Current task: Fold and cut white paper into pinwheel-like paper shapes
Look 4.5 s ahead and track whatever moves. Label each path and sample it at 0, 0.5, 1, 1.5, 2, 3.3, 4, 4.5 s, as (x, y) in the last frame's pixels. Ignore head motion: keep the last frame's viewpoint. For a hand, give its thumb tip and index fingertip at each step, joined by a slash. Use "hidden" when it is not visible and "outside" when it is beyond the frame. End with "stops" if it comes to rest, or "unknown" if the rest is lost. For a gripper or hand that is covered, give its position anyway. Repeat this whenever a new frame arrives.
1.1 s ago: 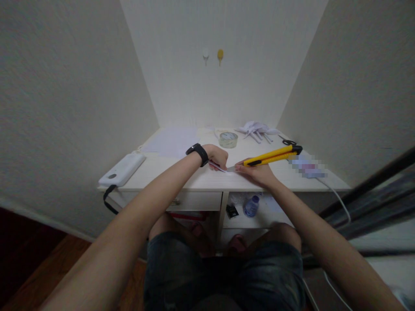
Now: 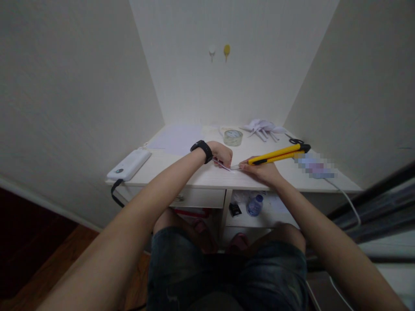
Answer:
yellow utility knife: (275, 155) (275, 155) (275, 156) (277, 162) (281, 174) (291, 164) (288, 158) (288, 159)
narrow folded white paper strip: (222, 165) (223, 165) (223, 166) (219, 164) (220, 164) (222, 166) (191, 157) hidden
left hand: (226, 170)/(225, 170) (226, 169)/(226, 171) (227, 169)/(228, 171) (230, 171)/(226, 171) (231, 169)/(231, 169) (229, 167)/(232, 168) (203, 150)/(202, 146) unknown
right hand: (240, 165)/(240, 166) (240, 166)/(240, 166) (240, 166)/(241, 166) (240, 165)/(240, 166) (243, 166)/(240, 165) (251, 160)/(253, 159) (252, 161)/(255, 160) (253, 160)/(257, 159)

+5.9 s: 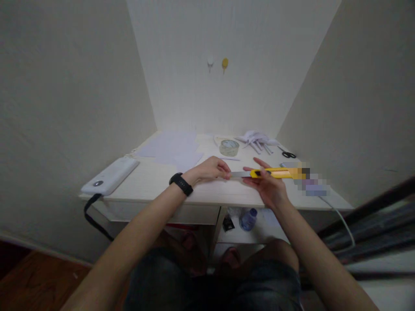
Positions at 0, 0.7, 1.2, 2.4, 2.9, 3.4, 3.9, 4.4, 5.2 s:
yellow utility knife: (272, 174) (236, 177) (260, 164) hidden (264, 171) stops
white paper folded into a triangle: (187, 161) (187, 161) (188, 164) (220, 170) (225, 177) (239, 182) (230, 177) (226, 180) (234, 199)
left hand: (229, 178)/(230, 176) (205, 159)/(206, 157) (199, 175)/(191, 172) (211, 158)/(209, 155) (216, 166)/(212, 162) (228, 181)/(222, 166) (214, 164)/(212, 169) (217, 173)/(211, 160) (205, 179)/(207, 167)
right hand: (258, 171)/(255, 161) (242, 186)/(242, 177) (260, 169)/(265, 172) (245, 158)/(237, 161) (230, 168)/(234, 172) (237, 162)/(240, 171) (233, 169)/(240, 169) (233, 175)/(233, 164) (241, 184)/(234, 172)

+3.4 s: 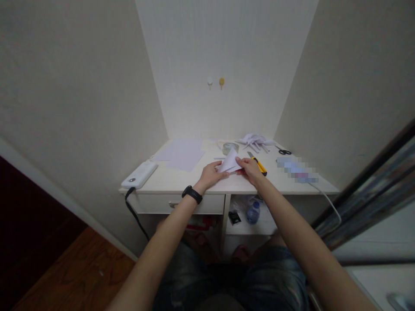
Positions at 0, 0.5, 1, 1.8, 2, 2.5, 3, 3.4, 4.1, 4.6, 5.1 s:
white paper folded into a triangle: (230, 163) (224, 160) (222, 162) (226, 172) (229, 173) (226, 161) (226, 160) (224, 157) (228, 162) (230, 153) (232, 151)
left hand: (229, 174)/(223, 163) (217, 161)/(216, 166) (219, 168)/(215, 158) (210, 172)/(212, 164) (212, 173)/(215, 168) (212, 166)/(211, 168) (212, 166)/(210, 170) (215, 167)/(213, 170) (219, 155)/(219, 158) (224, 150)/(220, 147) (225, 152)/(222, 149)
right hand: (234, 157)/(238, 165) (232, 163)/(238, 164) (233, 168)/(232, 160) (239, 175)/(234, 167) (241, 176)/(235, 168) (239, 162)/(239, 164) (240, 162)/(243, 162) (236, 157)/(240, 155) (227, 161)/(228, 154) (225, 150)/(228, 145) (228, 151)/(233, 146)

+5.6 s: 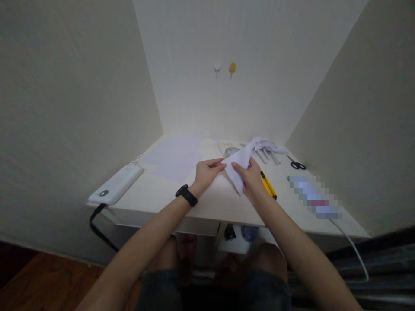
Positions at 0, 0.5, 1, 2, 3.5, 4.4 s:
white paper folded into a triangle: (237, 167) (238, 167) (238, 169) (228, 164) stops
left hand: (226, 165)/(224, 159) (226, 166)/(225, 161) (226, 165)/(225, 161) (222, 154)/(226, 150) stops
right hand: (233, 163)/(240, 157) (232, 164)/(241, 158) (239, 155)/(243, 155) (231, 145)/(232, 148) (223, 141)/(226, 146) (227, 137)/(228, 140)

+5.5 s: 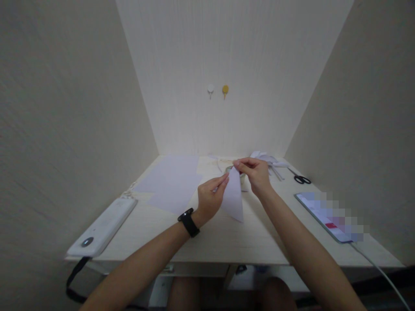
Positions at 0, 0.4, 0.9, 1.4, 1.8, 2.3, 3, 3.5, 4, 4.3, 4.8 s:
white paper folded into a triangle: (233, 196) (233, 197) (234, 198) (232, 198) (233, 196) (229, 192) (227, 188) (229, 190) (224, 185) stops
left hand: (227, 181)/(231, 174) (228, 181)/(232, 175) (228, 181)/(230, 174) (227, 178)/(227, 173) (226, 178)/(227, 172) (223, 175)/(222, 170) (221, 172)/(220, 168) (223, 173)/(222, 169) (219, 171)/(217, 167) (218, 169)/(216, 167) (222, 172)/(217, 180)
right hand: (233, 162)/(235, 165) (235, 162)/(235, 164) (234, 161)/(234, 167) (231, 164)/(231, 172) (230, 165)/(231, 173) (227, 171)/(231, 178) (227, 175)/(231, 183) (228, 172)/(231, 178) (225, 176)/(231, 182) (225, 178)/(231, 182) unknown

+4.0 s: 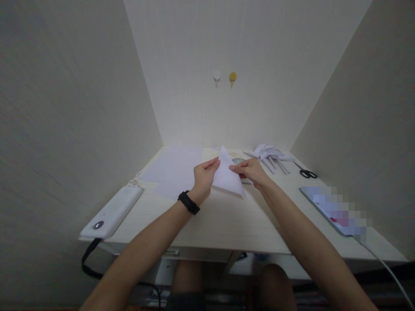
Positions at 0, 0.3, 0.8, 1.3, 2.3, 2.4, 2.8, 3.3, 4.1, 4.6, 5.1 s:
white paper folded into a triangle: (226, 176) (226, 175) (226, 177) (223, 174) (222, 172) (221, 171) (219, 172) (218, 172) (215, 170) stops
left hand: (222, 162)/(220, 158) (221, 160)/(218, 158) (225, 163)/(220, 171) (222, 160)/(219, 167) (219, 158)/(216, 164) (218, 157)/(216, 164) (222, 161)/(220, 164) (224, 167)/(220, 164) (219, 164)/(215, 163) stops

